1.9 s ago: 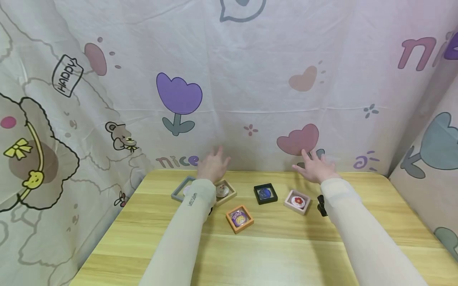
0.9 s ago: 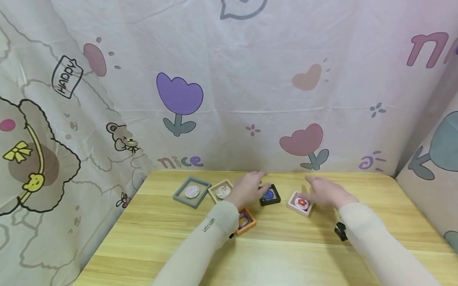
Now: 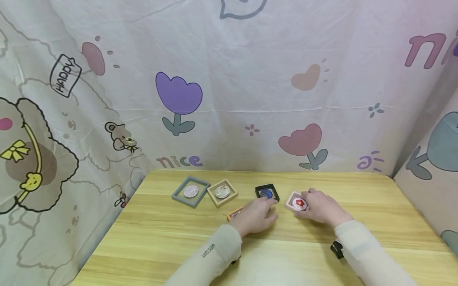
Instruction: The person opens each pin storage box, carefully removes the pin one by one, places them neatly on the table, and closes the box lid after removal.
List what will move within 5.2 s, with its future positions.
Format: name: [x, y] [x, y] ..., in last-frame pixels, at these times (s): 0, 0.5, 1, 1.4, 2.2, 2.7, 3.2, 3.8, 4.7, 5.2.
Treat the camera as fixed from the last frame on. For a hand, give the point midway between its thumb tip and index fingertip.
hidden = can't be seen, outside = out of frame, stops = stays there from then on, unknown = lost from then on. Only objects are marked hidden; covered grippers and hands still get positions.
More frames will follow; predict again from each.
pale pink square pin box: [298, 203] [295, 208] [289, 209] [285, 212] [277, 225] [271, 234] [270, 238] [269, 240] [268, 238] [267, 235]
round white pin with red flower: [299, 203] [297, 209] [291, 210] [285, 213] [277, 225] [271, 235] [270, 238] [271, 242] [270, 238] [269, 234]
left hand: [275, 211] [272, 215] [269, 215] [271, 217] [265, 225] [261, 237] [260, 240] [259, 242] [257, 241] [256, 237]
right hand: [295, 208] [293, 212] [287, 214] [281, 216] [272, 227] [264, 239] [264, 243] [263, 248] [268, 249] [262, 240]

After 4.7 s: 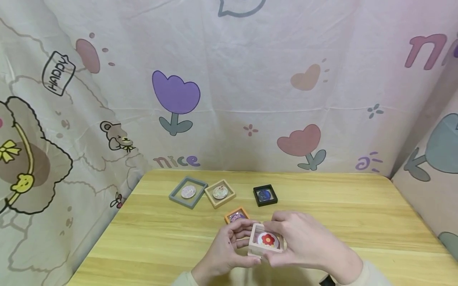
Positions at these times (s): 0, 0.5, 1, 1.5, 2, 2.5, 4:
pale pink square pin box: [266, 241] [266, 238] [263, 232] [262, 231] [265, 232] [265, 229] [268, 228]
round white pin with red flower: [268, 241] [267, 237] [263, 232] [264, 230] [266, 231] [267, 232] [269, 233]
left hand: [255, 244] [254, 240] [251, 235] [250, 232] stops
right hand: [266, 252] [260, 243] [259, 235] [264, 228] [268, 220] [272, 219] [277, 217]

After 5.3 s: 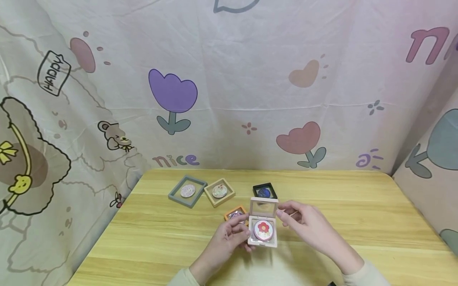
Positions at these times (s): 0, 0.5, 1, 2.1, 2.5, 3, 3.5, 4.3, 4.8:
round white pin with red flower: [263, 230] [263, 228] [264, 229] [266, 229] [265, 230] [267, 230] [275, 226] [292, 222] [302, 233]
right hand: [274, 213] [267, 225] [260, 230] [256, 232] [256, 232] [258, 231] [266, 228] [284, 225] [293, 235]

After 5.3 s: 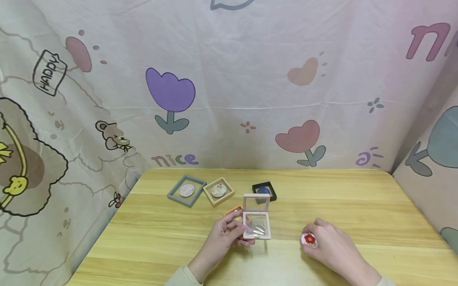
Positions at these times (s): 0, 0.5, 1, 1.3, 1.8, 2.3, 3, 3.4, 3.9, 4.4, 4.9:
pale pink square pin box: [256, 218] [256, 218] [258, 218] [262, 221] [265, 224] [265, 225] [263, 224] stops
left hand: [241, 221] [240, 220] [242, 221] [247, 224] [250, 227] [250, 226] [251, 231] [250, 229] [249, 228] stops
right hand: [301, 244] [302, 246] [293, 233] [280, 215] [274, 209] [272, 207] [270, 208] [269, 212] [267, 219] [265, 224] [265, 227]

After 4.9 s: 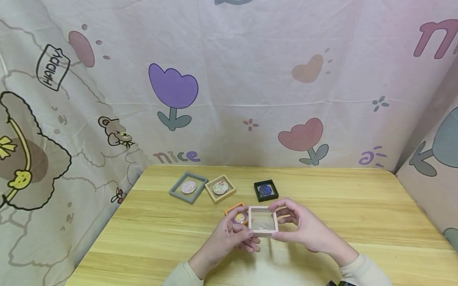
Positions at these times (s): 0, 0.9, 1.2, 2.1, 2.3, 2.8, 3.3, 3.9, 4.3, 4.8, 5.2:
pale pink square pin box: [263, 221] [263, 223] [264, 224] [264, 224] [265, 224] [265, 225] [268, 226] [271, 225] [277, 221] [290, 212] [304, 202]
right hand: [267, 225] [269, 223] [269, 224] [269, 226] [269, 226] [268, 226] [264, 230] [266, 228] [273, 224] [286, 215] [302, 204]

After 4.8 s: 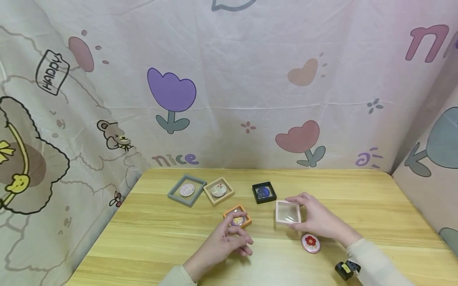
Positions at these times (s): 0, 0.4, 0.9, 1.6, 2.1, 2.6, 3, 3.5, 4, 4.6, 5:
pale pink square pin box: [288, 213] [302, 203] [314, 195] stops
left hand: [244, 228] [239, 230] [233, 230] [231, 233] [229, 233] [227, 233] [223, 232] [221, 231] stops
right hand: [284, 216] [300, 205] [312, 199] [314, 200] [314, 200] [310, 197] [294, 194] [273, 205] [256, 216] [240, 219] [234, 219]

